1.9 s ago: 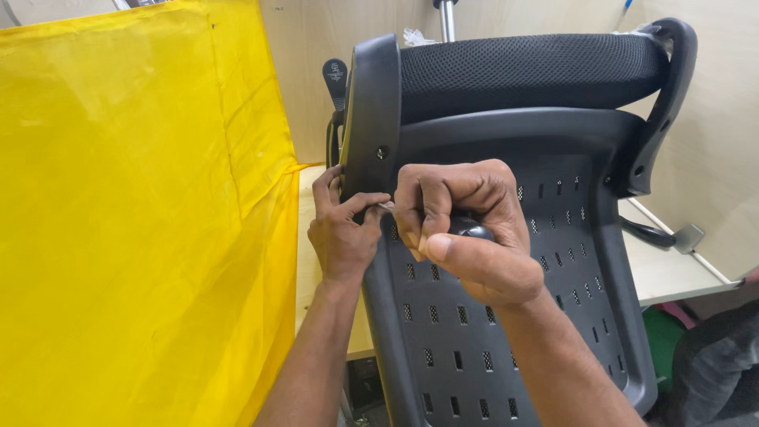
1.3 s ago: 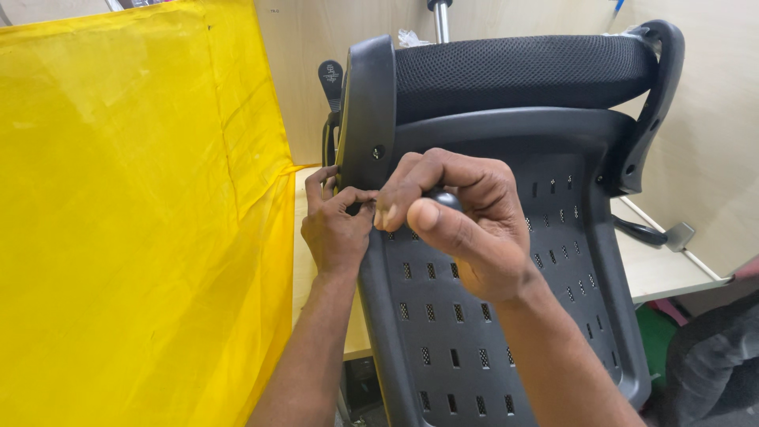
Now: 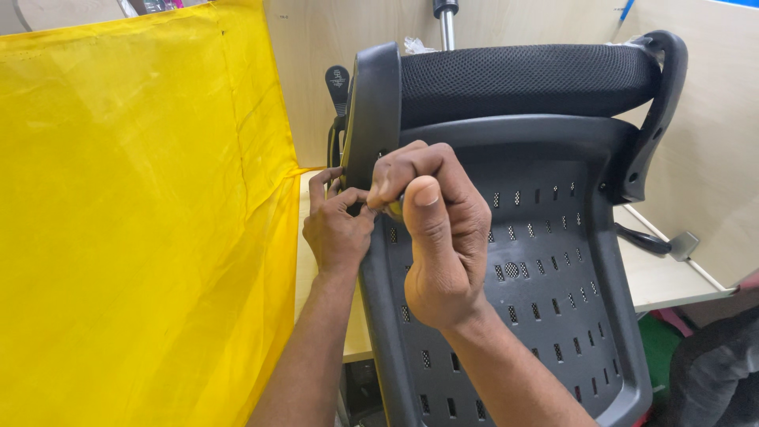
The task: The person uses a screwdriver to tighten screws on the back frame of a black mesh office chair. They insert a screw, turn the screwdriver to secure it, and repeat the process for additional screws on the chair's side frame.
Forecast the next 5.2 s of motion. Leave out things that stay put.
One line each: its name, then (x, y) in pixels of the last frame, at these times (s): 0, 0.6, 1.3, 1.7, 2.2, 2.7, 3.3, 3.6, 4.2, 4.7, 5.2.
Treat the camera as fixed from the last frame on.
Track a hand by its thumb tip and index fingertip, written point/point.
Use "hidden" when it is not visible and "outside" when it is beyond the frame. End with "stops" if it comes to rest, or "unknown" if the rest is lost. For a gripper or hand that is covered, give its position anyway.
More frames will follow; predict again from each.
screwdriver with black and yellow handle: (401, 208) (429, 196) (411, 200) (427, 193) (403, 181) (436, 192) (391, 208) (406, 217) (409, 201) (404, 188) (387, 200)
left hand: (379, 204)/(370, 195) (387, 202)/(374, 196) (395, 209)/(378, 191) (371, 200)/(378, 194) (375, 198)/(375, 193) (375, 201)/(377, 195) (375, 203)/(362, 202) (373, 205)/(370, 202) (380, 200)/(373, 199) (383, 201)/(378, 194) (385, 204)/(380, 196)
right hand: (429, 196)/(397, 214) (436, 205)/(438, 188) (468, 153)/(443, 234) (453, 196)/(443, 172) (423, 178)/(404, 171) (396, 167)/(405, 191) (349, 211)/(363, 209) (423, 175)/(404, 227) (448, 151)/(416, 203) (427, 150)/(408, 169) (459, 151)/(435, 212)

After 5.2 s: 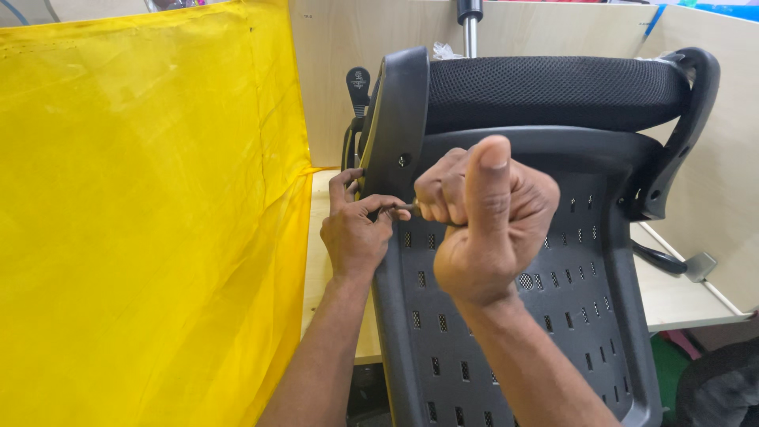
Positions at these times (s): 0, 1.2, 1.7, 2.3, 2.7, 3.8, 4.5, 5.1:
screwdriver with black and yellow handle: (417, 208) (448, 213) (442, 184) (425, 226) (436, 179) (463, 213) (465, 216) (484, 212)
right hand: (499, 162)/(464, 221) (475, 190)/(449, 203) (461, 199)/(439, 173) (449, 209)/(420, 215) (472, 193)/(432, 175) (491, 181)/(452, 224) (426, 198)/(431, 215) (450, 199)/(444, 210)

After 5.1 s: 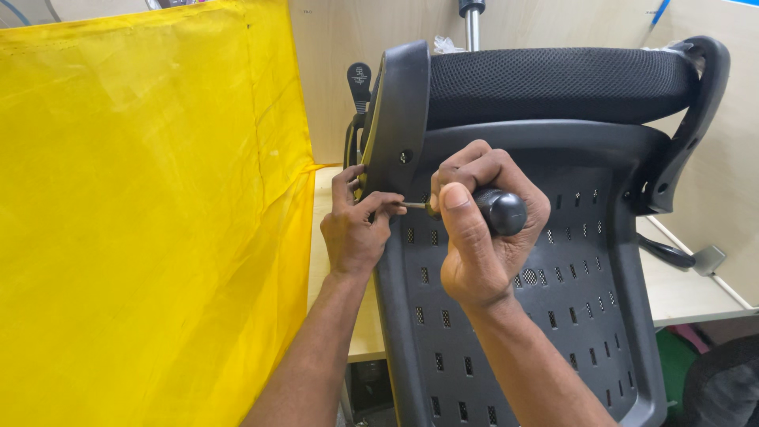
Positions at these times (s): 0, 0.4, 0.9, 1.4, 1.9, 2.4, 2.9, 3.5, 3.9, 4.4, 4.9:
screwdriver with black and yellow handle: (489, 210) (495, 216) (482, 211) (448, 200) (442, 183) (435, 211) (445, 212) (445, 211) (438, 194) (438, 191) (428, 187)
left hand: (399, 206)/(398, 198) (400, 206)/(377, 196) (403, 202)/(401, 193) (395, 203)/(393, 196) (402, 204)/(393, 199) (396, 203)/(393, 196) (395, 203)/(394, 198) (397, 205)/(394, 201) (392, 208)/(394, 198) (400, 206)/(386, 190) (391, 207)/(391, 200)
right hand: (453, 197)/(448, 208) (466, 196)/(461, 213) (444, 210)/(454, 214) (404, 242)/(477, 185) (421, 203)/(468, 138) (397, 229)/(431, 179) (406, 227)/(443, 181) (406, 226)/(448, 178) (401, 208)/(439, 165) (400, 206)/(441, 159) (390, 215)/(425, 152)

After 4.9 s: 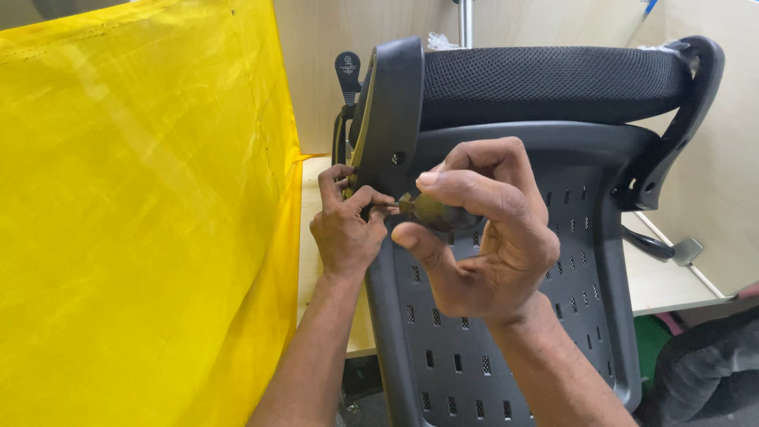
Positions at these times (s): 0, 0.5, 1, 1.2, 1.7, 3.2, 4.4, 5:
screwdriver with black and yellow handle: (432, 211) (428, 209) (448, 210) (441, 220) (455, 206) (438, 224) (448, 238) (467, 221)
right hand: (391, 239)/(429, 176) (385, 230)/(422, 180) (404, 253)/(437, 185) (398, 248)/(429, 193) (421, 232)/(449, 182) (390, 253)/(412, 202) (416, 270)/(437, 221) (449, 246)/(468, 206)

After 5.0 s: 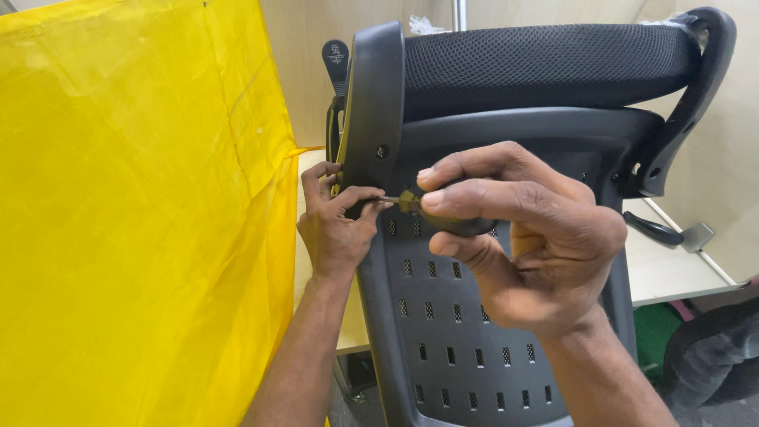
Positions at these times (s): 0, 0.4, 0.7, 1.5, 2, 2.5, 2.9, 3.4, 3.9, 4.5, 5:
screwdriver with black and yellow handle: (441, 215) (446, 211) (453, 202) (434, 216) (451, 181) (430, 202) (424, 207) (421, 222) (425, 221) (416, 228) (446, 178)
left hand: (389, 201)/(378, 192) (383, 202)/(378, 193) (384, 199)/(376, 194) (382, 201)/(361, 189) (392, 198)/(381, 194) stops
right hand: (425, 241)/(440, 199) (438, 235)/(455, 191) (447, 229)/(467, 181) (401, 259)/(427, 190) (437, 207)/(450, 158) (396, 245)/(417, 178) (391, 261)/(407, 180) (403, 240)/(408, 202) (388, 261)/(418, 197) (387, 267)/(433, 199) (422, 197)/(445, 141)

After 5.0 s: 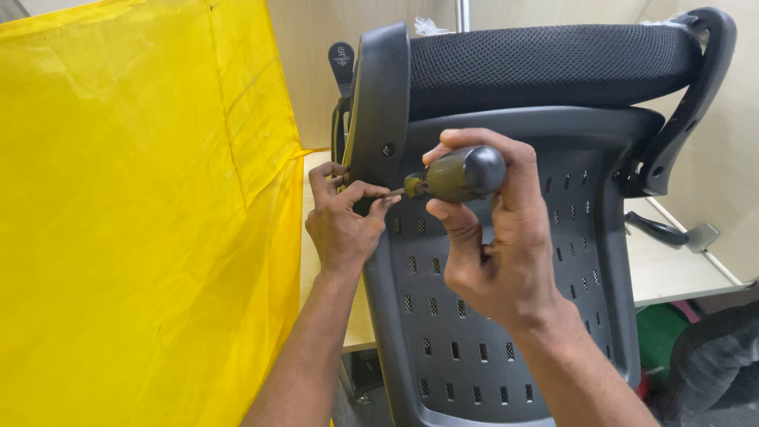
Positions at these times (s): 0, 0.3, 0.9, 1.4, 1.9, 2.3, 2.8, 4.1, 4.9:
screwdriver with black and yellow handle: (451, 177) (446, 187) (464, 176) (428, 187) (425, 183) (425, 195) (417, 204) (457, 184) (467, 175)
black slotted chair backrest: (465, 311) (465, 311) (465, 311) (465, 311) (465, 311) (465, 311) (441, 321) (464, 298) (469, 300)
left hand: (396, 199)/(383, 192) (396, 201)/(384, 194) (398, 200)/(383, 196) (392, 201)/(381, 195) (393, 200)/(380, 196) (389, 203)/(379, 196) (386, 204)/(377, 199) (379, 224)/(319, 229) (391, 215)/(355, 233)
right hand: (428, 195)/(450, 140) (385, 226)/(444, 152) (416, 193)/(496, 127) (382, 216)/(433, 134) (400, 206)/(430, 156) (386, 225)/(432, 163) (395, 222)/(417, 172) (432, 204)/(479, 154) (442, 197)/(497, 140)

